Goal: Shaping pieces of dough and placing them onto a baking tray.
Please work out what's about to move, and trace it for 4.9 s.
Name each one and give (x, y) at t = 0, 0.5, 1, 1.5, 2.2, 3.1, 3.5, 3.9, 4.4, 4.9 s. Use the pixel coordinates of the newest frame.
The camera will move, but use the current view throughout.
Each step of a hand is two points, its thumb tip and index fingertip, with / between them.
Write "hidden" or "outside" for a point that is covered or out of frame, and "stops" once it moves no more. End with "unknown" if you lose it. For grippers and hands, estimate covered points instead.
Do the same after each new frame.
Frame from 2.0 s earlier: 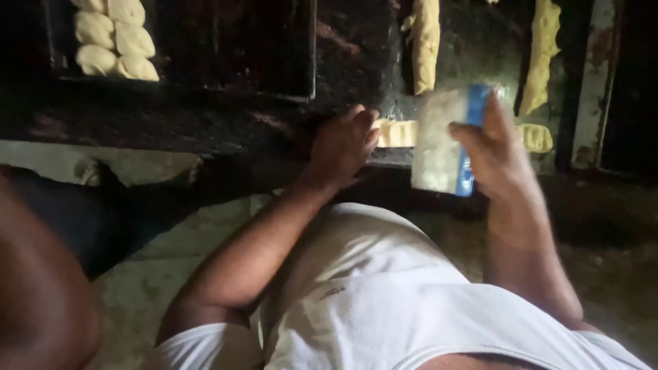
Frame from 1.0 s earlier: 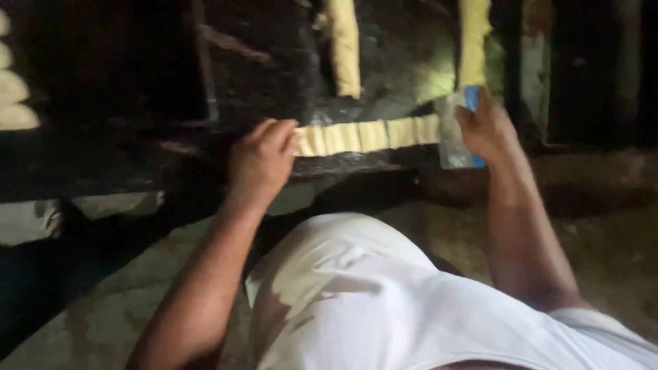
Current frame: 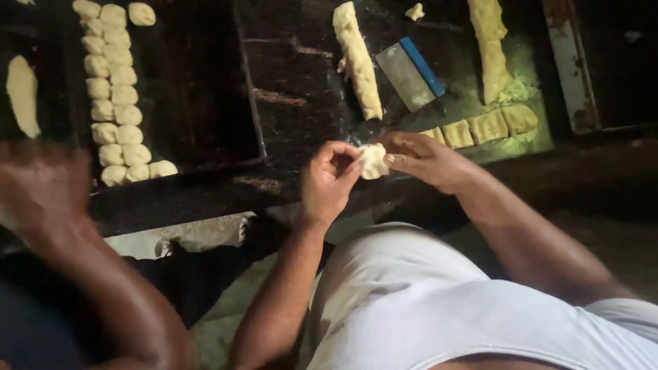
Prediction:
small cut dough piece: (372, 161) (385, 155) (381, 164) (411, 141) (485, 170) hidden hidden hidden hidden hidden
small cut dough piece: (384, 167) (384, 167) (384, 167) (384, 167) (384, 167) (323, 171) (341, 169) (365, 153) (376, 135) (408, 147)
small dough scrap: (414, 12) (414, 12) (414, 12) (414, 12) (414, 12) hidden hidden (365, 141) hidden hidden
left hand: (361, 161)/(356, 155) (383, 160)/(384, 142) (383, 154)/(387, 151) (415, 156)/(408, 127) (433, 168)/(431, 116) (317, 178)/(312, 159) (336, 175)/(330, 165) (364, 163)/(342, 112) (380, 143)/(393, 137) (419, 156)/(410, 151)
right hand: (387, 163)/(376, 142) (399, 144)/(398, 129) (392, 181)/(390, 165) (417, 142)/(423, 130) (498, 175)/(500, 158) (480, 86)/(473, 73) unknown

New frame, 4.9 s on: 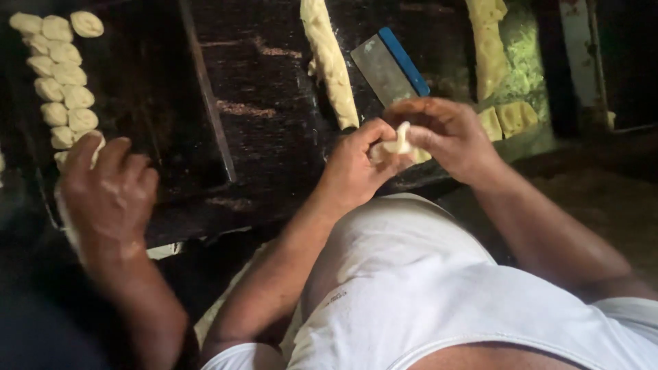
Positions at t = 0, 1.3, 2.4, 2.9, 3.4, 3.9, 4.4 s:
small cut dough piece: (396, 142) (368, 127) (595, 74) (590, 86) (574, 98) (571, 59) (571, 59)
small cut dough piece: (375, 148) (375, 148) (375, 148) (375, 148) (375, 148) (357, 130) (266, 130)
left hand: (408, 150)/(399, 146) (373, 140)/(375, 116) (378, 124)/(377, 99) (340, 115)/(340, 97) (304, 120)/(300, 103) (348, 145)/(348, 132) (279, 145)/(265, 129)
right hand: (407, 132)/(400, 117) (384, 168)/(386, 139) (620, 76)/(615, 68) (572, 95)/(567, 81) (564, 110)/(563, 95) (494, 84)/(487, 75) (319, 142)/(307, 129)

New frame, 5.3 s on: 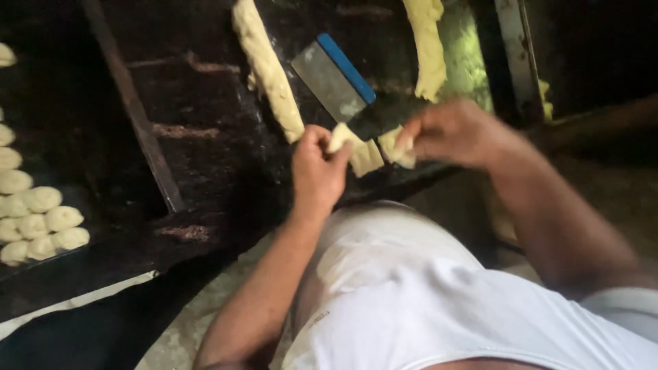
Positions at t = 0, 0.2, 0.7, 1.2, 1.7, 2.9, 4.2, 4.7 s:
small cut dough piece: (342, 139) (374, 133) (370, 133) (386, 137) (372, 137) (547, 127) (558, 105) (558, 105)
small cut dough piece: (366, 158) (366, 158) (366, 158) (366, 158) (366, 158) (366, 158) (342, 144) (344, 145)
torn bit of yellow dough: (404, 152) (386, 137) hidden hidden hidden hidden hidden hidden
left hand: (350, 144)/(334, 143) (376, 145)/(353, 113) (373, 140)/(382, 125) (386, 152)/(375, 145) (382, 142)/(387, 125) (317, 151)/(314, 136) (344, 154)/(327, 126) (354, 150)/(364, 138)
right hand: (412, 142)/(405, 135) (396, 140)/(388, 133) (387, 150)/(390, 132) (397, 131)/(389, 117) (390, 169)/(395, 143) (543, 125)/(539, 120) (400, 148)/(394, 141) (361, 156)/(363, 137)

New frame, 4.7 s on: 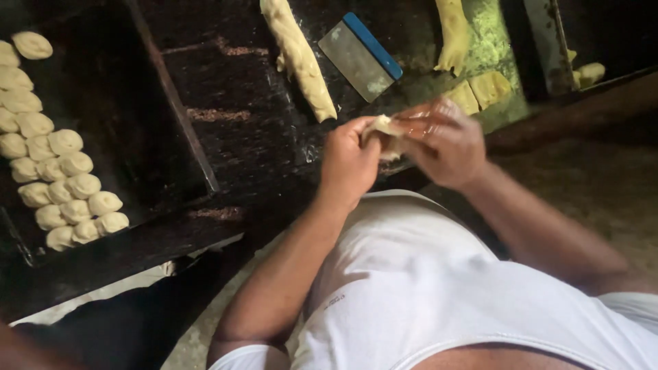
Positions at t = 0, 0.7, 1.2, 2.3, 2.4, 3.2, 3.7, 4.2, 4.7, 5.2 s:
small cut dough piece: (383, 131) (414, 131) (386, 123) (430, 123) (444, 126) (625, 77) (614, 79) (615, 75) (616, 68) (616, 68)
small cut dough piece: (428, 116) (428, 116) (428, 116) (428, 116) (428, 116) (428, 116) (428, 116) (420, 124) (358, 126) (376, 121)
torn bit of yellow dough: hidden hidden hidden hidden hidden hidden hidden hidden (437, 64) (414, 135)
left hand: (387, 137)/(396, 124) (415, 146)/(401, 125) (390, 137)/(389, 123) (409, 128)/(410, 118) (424, 138)/(427, 135) (385, 135)/(378, 110) (387, 128)/(385, 107) (407, 138)/(404, 127) (358, 143)/(348, 117) (378, 130)/(374, 113)
right hand: (395, 142)/(397, 122) (424, 127)/(423, 116) (423, 122)/(421, 104) (430, 128)/(433, 110) (437, 122)/(440, 98) (609, 78)/(601, 56) (607, 82)/(601, 78) (527, 72)/(522, 65) (432, 71)/(442, 57) (432, 141)/(420, 132)

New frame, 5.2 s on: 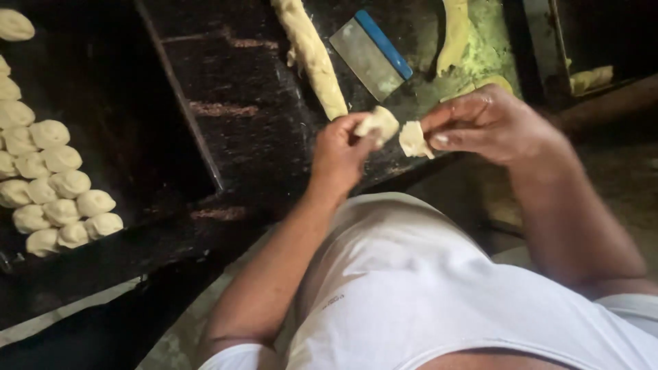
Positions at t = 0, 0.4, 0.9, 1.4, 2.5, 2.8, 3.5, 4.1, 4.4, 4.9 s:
small cut dough piece: (377, 124) (409, 138) (414, 132) (439, 135) (557, 84) (561, 82) (559, 61) stops
wide cut dough piece: (448, 110) (448, 110) (448, 110) (448, 110) (448, 110) (448, 110) (428, 128) (387, 141) (391, 137) (365, 133)
left hand: (377, 133)/(374, 117) (409, 142)/(410, 132) (398, 136)/(399, 119) (421, 147)/(425, 119) (383, 144)/(381, 124) (370, 145)/(368, 126) (413, 144)/(411, 126) (378, 133)/(381, 123) (406, 148)/(392, 135) (360, 132)/(344, 142)
right hand: (432, 146)/(420, 137) (415, 132)/(409, 119) (417, 143)/(409, 134) (424, 127)/(429, 112) (543, 80)/(544, 74) (543, 84)/(539, 75) (446, 116)/(436, 91) (395, 157)/(397, 143) (402, 124)/(395, 119) (477, 77)/(463, 65)

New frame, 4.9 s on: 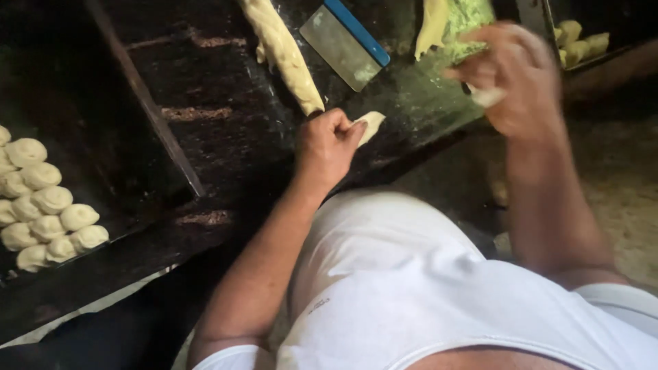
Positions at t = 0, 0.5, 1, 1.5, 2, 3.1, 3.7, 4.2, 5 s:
wide cut dough piece: (368, 126) (394, 121) (399, 129) (406, 126) (574, 38) (587, 28) stops
rounded dough end piece: (477, 84) (477, 84) (477, 84) (477, 84) (477, 84) (477, 84) (394, 123) (376, 128) (372, 129)
left hand: (364, 125)/(347, 135) (389, 135)/(397, 120) (390, 141)/(380, 109) (322, 149)/(304, 116) (319, 150)/(316, 131) (334, 150)/(329, 130) (391, 127)/(394, 107) (377, 132)/(374, 120) (363, 133)/(350, 141)
right hand: (486, 60)/(470, 48) (397, 131)/(401, 110) (404, 126)/(394, 100) (411, 126)/(407, 106) (538, 74)/(538, 54) (479, 77)/(476, 61) (414, 116)/(404, 105) (381, 133)/(381, 122) (449, 76)/(452, 57)

